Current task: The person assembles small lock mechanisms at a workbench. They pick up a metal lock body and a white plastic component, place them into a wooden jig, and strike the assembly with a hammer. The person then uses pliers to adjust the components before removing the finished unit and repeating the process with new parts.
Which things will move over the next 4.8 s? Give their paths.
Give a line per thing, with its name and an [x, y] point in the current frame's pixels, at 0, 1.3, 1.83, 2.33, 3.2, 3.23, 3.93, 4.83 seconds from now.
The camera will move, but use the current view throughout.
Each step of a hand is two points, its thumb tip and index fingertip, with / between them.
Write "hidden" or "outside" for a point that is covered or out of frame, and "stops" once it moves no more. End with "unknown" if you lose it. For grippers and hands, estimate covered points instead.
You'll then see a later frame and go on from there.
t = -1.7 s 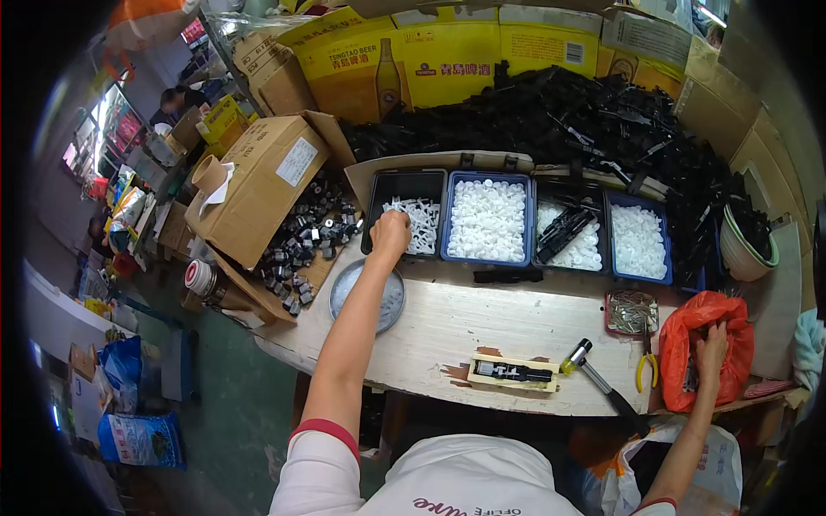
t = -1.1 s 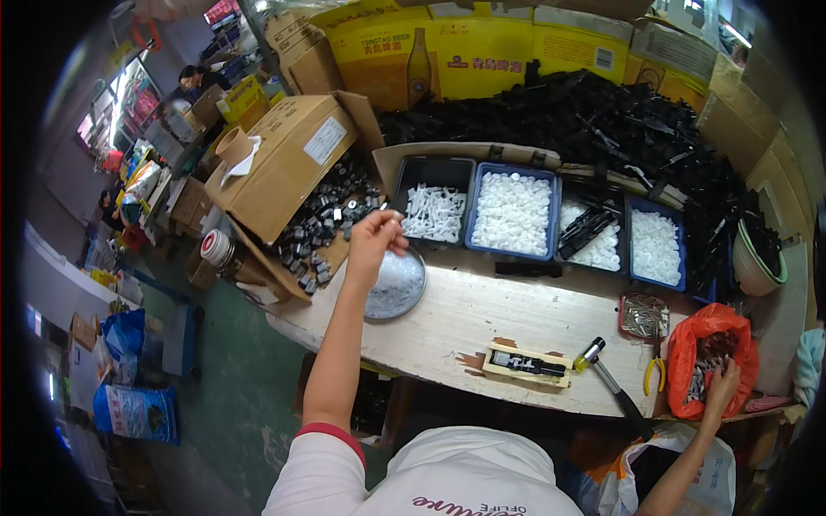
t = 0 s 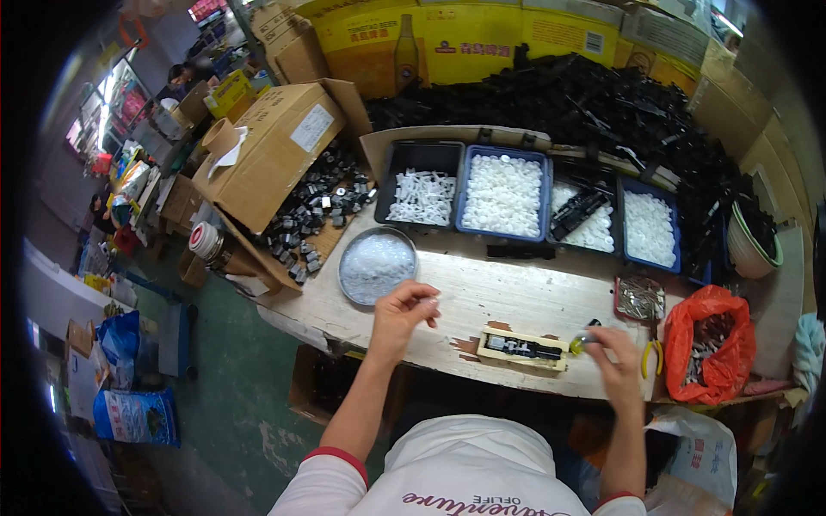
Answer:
black plastic housing cover: hidden hidden hidden hidden hidden hidden [629, 146] [552, 322]
white plastic stem: [430, 299] [519, 346] [518, 350] [522, 352] hidden hidden hidden hidden
gray plastic plunger: [587, 339] [536, 352] [547, 353] [541, 353] [544, 357] [544, 357] [544, 357] hidden
left hand: [434, 302]/[437, 296] [512, 354]/[521, 347] [516, 354]/[520, 337] [518, 355]/[522, 335] [511, 358]/[520, 354] [512, 358]/[520, 354] [511, 362]/[520, 356] [486, 359]/[487, 337]
right hand: [590, 348]/[590, 335] [535, 362]/[537, 346] [560, 364]/[562, 352] [552, 362]/[552, 350] [565, 343]/[554, 334] [571, 324]/[559, 315] [608, 167]/[607, 155] [537, 353]/[539, 330]

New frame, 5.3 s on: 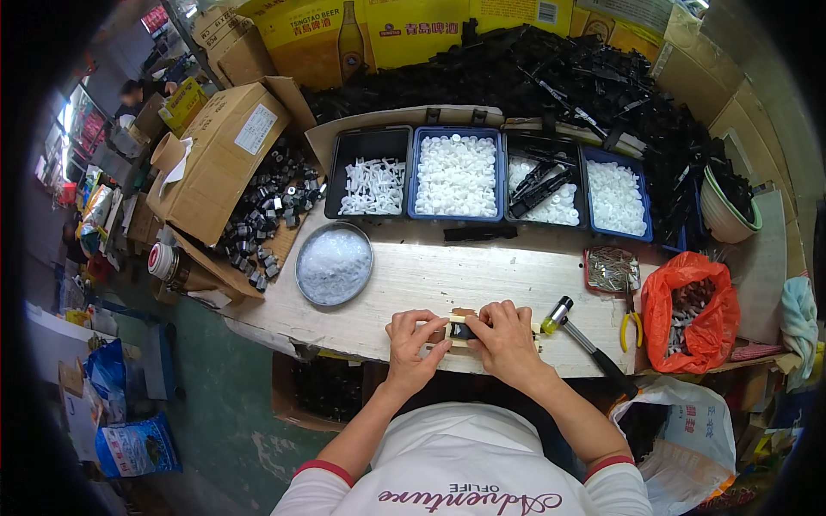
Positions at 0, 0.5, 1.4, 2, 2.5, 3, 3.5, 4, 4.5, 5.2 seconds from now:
mallet with yellow tip and black grip: [583, 341] [579, 335] [556, 364] [543, 342] [531, 334] [582, 339] stops
yellow-handled pliers: [631, 319] [631, 319] [631, 319] [631, 319] [631, 319] [630, 310] [582, 341] [508, 353] [499, 372] [618, 318]
black plastic mechanism housing: [498, 336] [498, 336] [498, 336] [498, 336] [498, 336] [502, 323] [462, 340] [453, 339] [428, 383] hidden
black plastic housing cover: [475, 330] [500, 333] [491, 341] [491, 341] [491, 341] [527, 324] [478, 348] [450, 346] [418, 393] hidden
left hand: [448, 345]/[447, 321] [460, 348]/[494, 334] [458, 343]/[496, 337] [462, 339]/[471, 298] [456, 351]/[448, 311] [487, 332]/[498, 304] [473, 311]/[482, 298] [474, 337]/[477, 322] [448, 353]/[461, 360] [287, 302]/[277, 292]
right hand: [474, 344]/[471, 322] [575, 336]/[584, 313] [536, 361]/[546, 357] [509, 327]/[520, 329] [499, 316]/[507, 316] [612, 322]/[622, 314] [568, 340]/[577, 339] [500, 367]/[513, 358] [498, 384]/[510, 374] [609, 318]/[618, 321]

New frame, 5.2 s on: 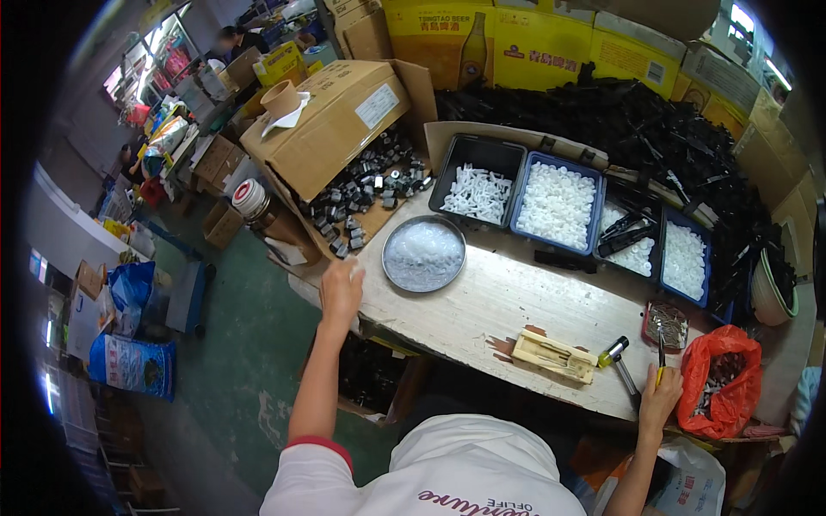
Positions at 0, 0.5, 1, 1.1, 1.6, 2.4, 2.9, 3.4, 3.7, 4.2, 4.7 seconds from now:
black plastic mechanism housing: [564, 262] [564, 262] [572, 313] [574, 345] [545, 350] [549, 350] [569, 356] stops
small metal motor: hidden [357, 240] [353, 258] [382, 266] [510, 332] [527, 347] [524, 346] [524, 346] [524, 346] [524, 346] hidden
small white plastic gear: hidden hidden hidden hidden hidden hidden hidden hidden [557, 196] [566, 232] [571, 340]
thin metal pin: hidden hidden hidden hidden hidden hidden hidden hidden hidden [654, 322] [580, 332]
left hand: [362, 277]/[355, 264] [369, 256]/[365, 251] [360, 264]/[359, 256] [383, 272]/[385, 262] [507, 330]/[509, 326] [526, 345]/[525, 340] [548, 282]/[541, 271] [571, 210]/[561, 200] [555, 212]/[557, 199] [564, 234]/[567, 226] [569, 344]/[575, 322]
right hand: [650, 370]/[657, 374] [594, 307]/[591, 292] [572, 324]/[567, 319] [572, 356]/[567, 350] [544, 370]/[538, 357] [544, 363]/[549, 343] [648, 345]/[653, 339] [665, 337]/[669, 334] [648, 322]/[651, 319] [654, 324]/[655, 317] [582, 334]/[584, 327]

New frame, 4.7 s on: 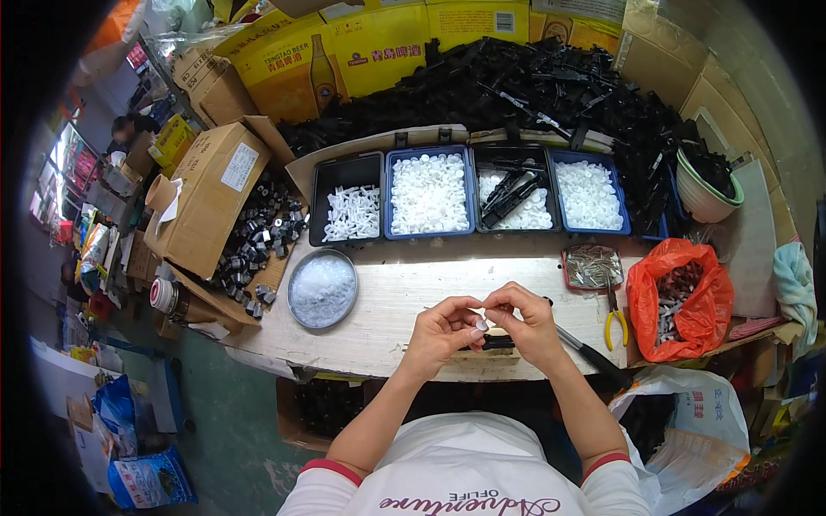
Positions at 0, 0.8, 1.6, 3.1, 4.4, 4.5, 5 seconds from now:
small white plastic gear: [481, 324] [467, 325] [461, 334] hidden hidden hidden hidden
thin metal pin: [485, 313] [470, 323] hidden hidden hidden hidden hidden
small white plastic gear: hidden hidden hidden [491, 310] [465, 342] [461, 342] hidden
thin metal pin: hidden hidden hidden [505, 306] [471, 340] hidden hidden
left hand: [480, 328]/[481, 304] [466, 334]/[468, 319] [459, 341]/[460, 327] [482, 309]/[485, 303] [459, 345]/[466, 333] [463, 350]/[467, 334] [471, 345]/[471, 330]
right hand: [488, 314]/[487, 307] [472, 328]/[475, 323] [496, 330]/[493, 322] [514, 301]/[510, 299] [482, 348]/[481, 342] [482, 350]/[479, 344] [545, 310]/[545, 301]

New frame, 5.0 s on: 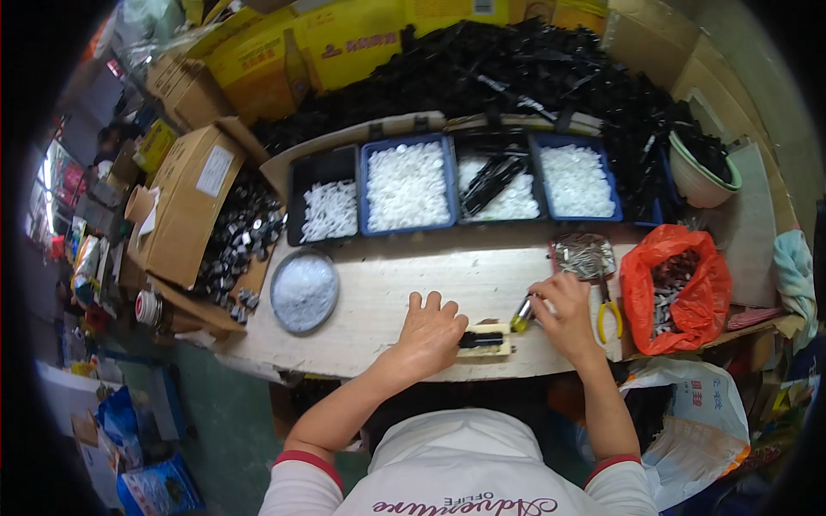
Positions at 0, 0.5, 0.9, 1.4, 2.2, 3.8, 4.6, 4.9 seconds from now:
small white plastic gear: hidden hidden hidden [513, 279] [487, 307] hidden hidden hidden
thin metal pin: hidden hidden [579, 256] [527, 279] [493, 300] hidden hidden hidden
left hand: [458, 342]/[458, 326] [568, 204]/[567, 202] [569, 193]/[570, 192] [507, 280]/[512, 270] [476, 307]/[480, 299] [462, 347]/[462, 336] [353, 203]/[349, 197] [337, 198]/[335, 183]
right hand: [535, 304]/[534, 294] [573, 271]/[569, 263] [580, 263]/[579, 262] [541, 276]/[537, 273] [497, 302]/[495, 300] [622, 274]/[625, 269] [662, 286]/[665, 282] [684, 270]/[681, 268]

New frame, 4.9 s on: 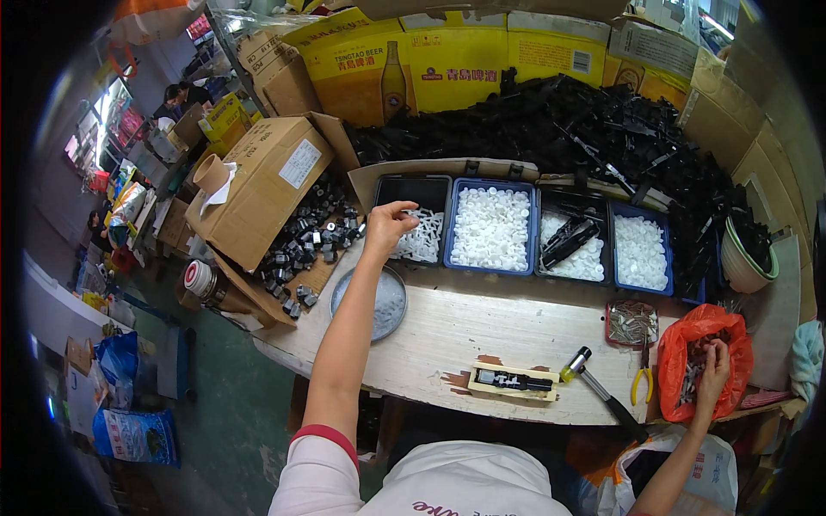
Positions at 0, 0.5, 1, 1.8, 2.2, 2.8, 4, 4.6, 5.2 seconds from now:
white plastic stem: hidden [430, 236] [415, 218] [427, 299] [434, 342] [424, 334] [462, 351] [488, 365] [509, 379]
gray plastic plunger: [711, 346] [704, 343] [706, 345] [701, 346] [703, 350] [667, 350] [510, 365] [510, 366] [542, 384]
left hand: [417, 222]/[416, 207] [427, 249]/[433, 236] [417, 228]/[420, 215] [449, 341]/[452, 324] [428, 344]/[429, 328] [419, 338]/[420, 332] [458, 354]/[461, 346] [485, 371]/[487, 363] [506, 386]/[510, 372]
right hand: [713, 346]/[711, 344] [701, 344]/[703, 337] [700, 344]/[701, 336] [695, 344]/[696, 340] [698, 346]/[701, 340] [660, 353]/[664, 346] [521, 372]/[523, 359] [524, 372]/[523, 361] [555, 389]/[554, 384]

